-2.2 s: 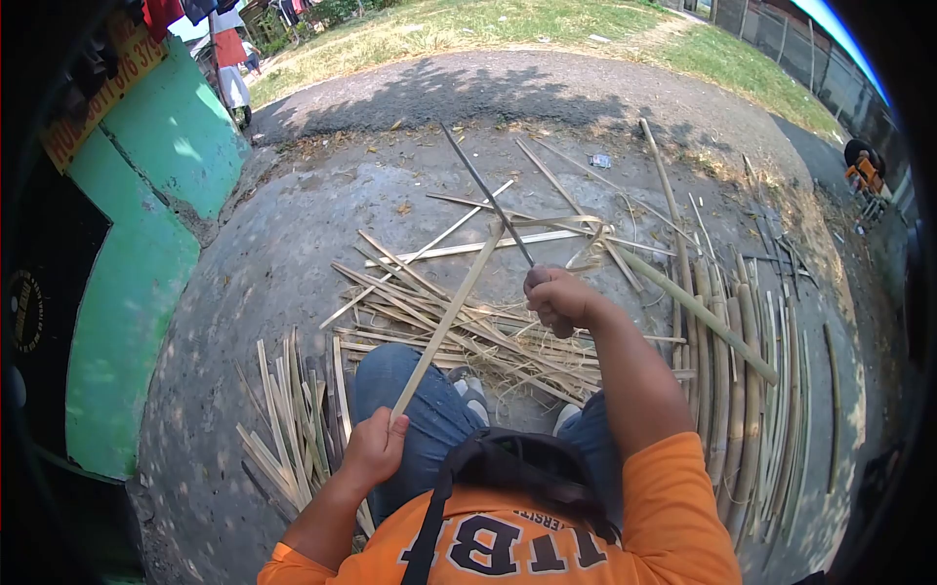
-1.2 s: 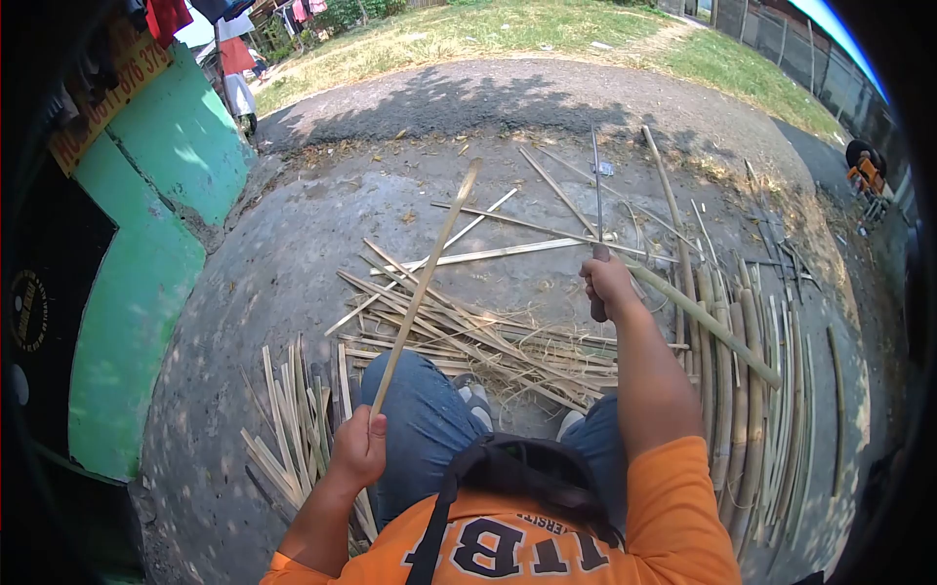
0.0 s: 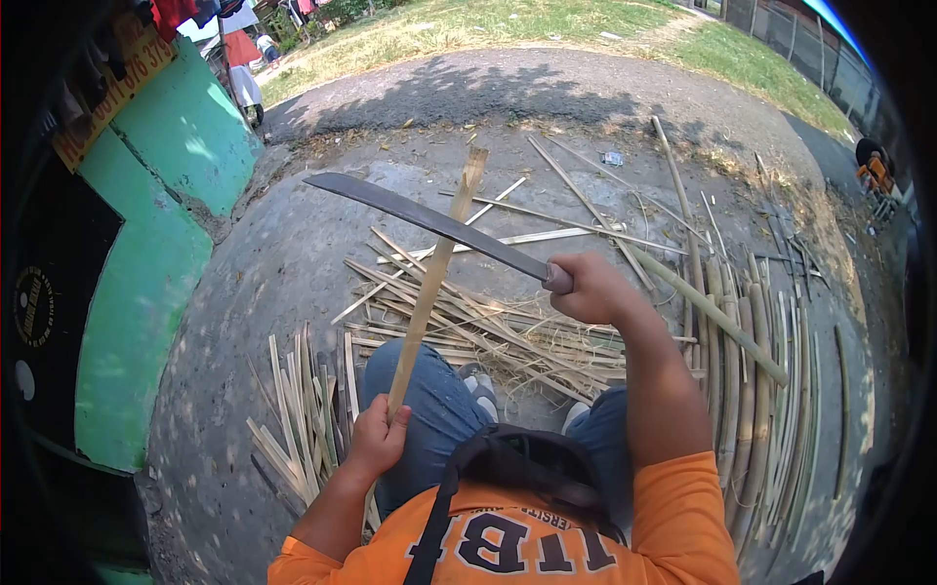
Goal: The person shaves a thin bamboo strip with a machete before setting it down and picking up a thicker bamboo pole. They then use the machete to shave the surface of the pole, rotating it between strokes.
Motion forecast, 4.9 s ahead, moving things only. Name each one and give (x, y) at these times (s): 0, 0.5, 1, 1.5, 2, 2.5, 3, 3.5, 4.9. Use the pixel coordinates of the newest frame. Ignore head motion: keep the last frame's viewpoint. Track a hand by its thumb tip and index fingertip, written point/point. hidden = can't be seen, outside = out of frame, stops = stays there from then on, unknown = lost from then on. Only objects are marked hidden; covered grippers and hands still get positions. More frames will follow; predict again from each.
machete: (447, 227) (490, 204) (483, 193) (480, 200) (505, 195) (515, 185) (529, 175) (491, 222) (492, 159)
flat pale bamboo strip: (422, 310) (428, 315) (411, 308) (418, 325) (423, 325) (416, 321) (417, 325) (416, 328) (437, 365)
left hand: (409, 408)/(398, 410) (402, 405)/(391, 405) (394, 396)/(385, 411) (393, 394)/(388, 408) (396, 396)/(389, 408) (393, 395)/(387, 409) (395, 394)/(390, 408) (396, 395)/(391, 406) (418, 400)/(404, 409)
right hand: (561, 295)/(556, 282) (576, 283)/(579, 274) (562, 275)/(571, 270) (557, 262)/(566, 267) (565, 248)/(572, 265) (570, 240)/(572, 257) (584, 233)/(582, 252) (553, 259)/(559, 276) (521, 245)/(543, 238)

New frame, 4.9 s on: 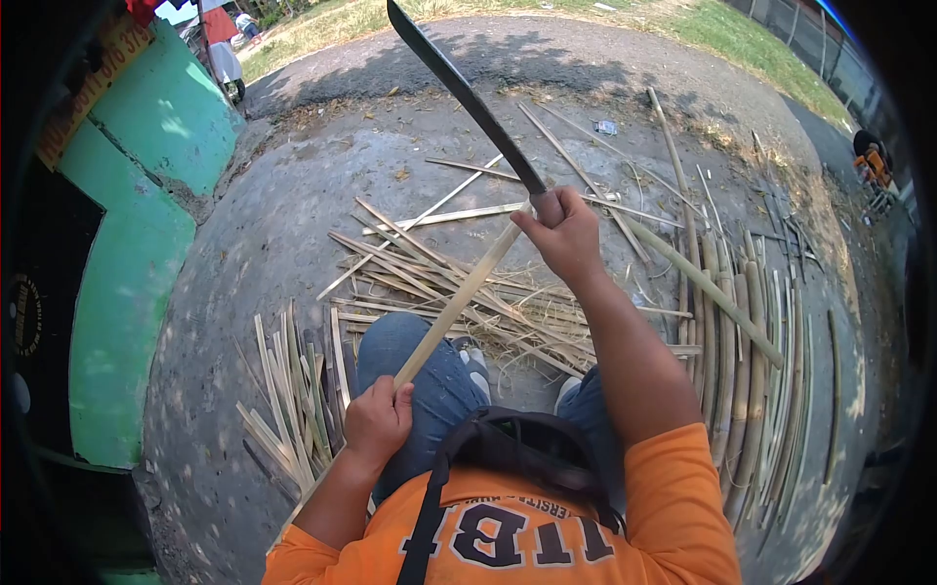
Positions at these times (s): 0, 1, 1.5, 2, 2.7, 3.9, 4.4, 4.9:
machete: (486, 121) (506, 117) (513, 110) (597, 97) (722, 143) (544, 100) (612, 82) (437, 246)
flat pale bamboo strip: (427, 345) (429, 353) (428, 352) (423, 357) (419, 293) (454, 307) (445, 308) (431, 284)
left hand: (409, 384)/(394, 393) (406, 385)/(391, 397) (406, 384)/(389, 397) (407, 386)/(393, 394) (390, 376)/(382, 391) (405, 390)/(392, 399) (396, 393)/(384, 406) (391, 383)/(384, 398)
right hand: (518, 215)/(542, 207) (562, 212)/(568, 202) (555, 219)/(558, 207) (576, 203)/(587, 197) (693, 175)/(691, 194) (541, 197)/(557, 202) (587, 189)/(596, 192) (536, 287)/(552, 271)

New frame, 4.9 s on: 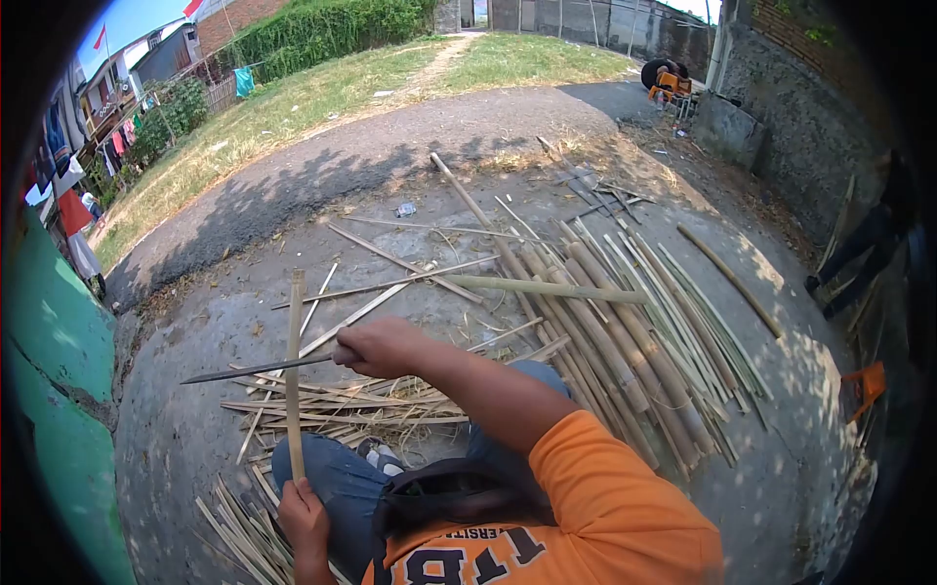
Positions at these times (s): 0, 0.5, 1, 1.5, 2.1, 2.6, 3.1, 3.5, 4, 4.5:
machete: (275, 366) (286, 404) (281, 407) (291, 404) (290, 416) (294, 415) (284, 404) (293, 405) (288, 392) (284, 377)
flat pale bamboo strip: (293, 398) (296, 420) (294, 422) (297, 419) (288, 417) (295, 424) stops
right hand: (352, 364)/(357, 348) (357, 401)/(359, 390) (350, 387)/(356, 381) (354, 383)/(357, 377) (350, 396)/(353, 393) (358, 389)/(359, 385) (355, 381)/(357, 376) (357, 377)/(362, 370) (356, 368)/(363, 367) (358, 369)/(361, 365)

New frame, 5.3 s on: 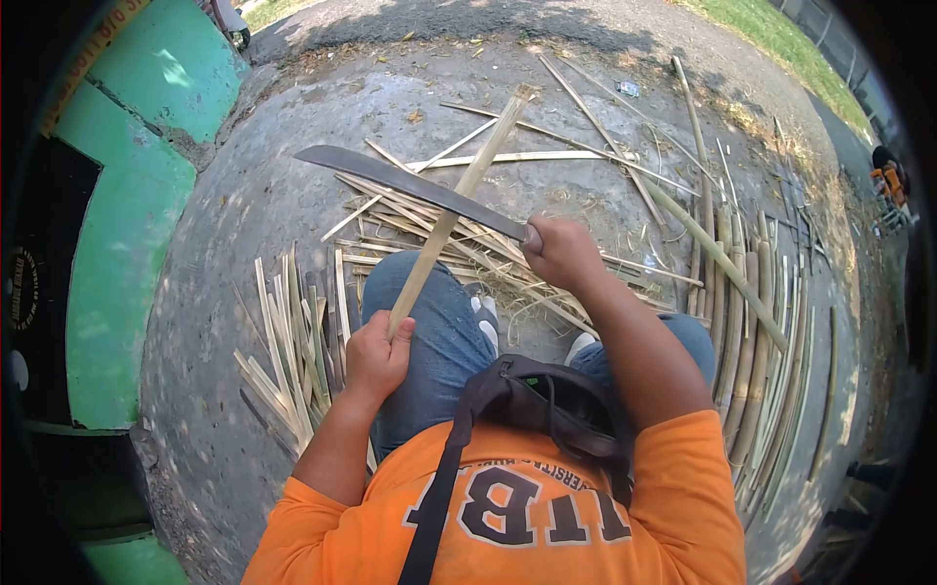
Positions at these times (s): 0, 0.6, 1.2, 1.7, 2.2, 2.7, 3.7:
machete: (427, 190) (412, 238) (415, 237) (408, 257) (409, 262) (413, 225) (432, 245)
flat pale bamboo strip: (435, 244) (434, 246) (433, 254) (422, 254) (427, 256) (432, 254) (446, 263)
left hand: (411, 319)/(398, 327) (411, 319)/(397, 328) (428, 340)/(405, 341) (433, 341)/(405, 339) (424, 341)/(405, 338) (418, 342)/(407, 338) (420, 340)/(415, 334)

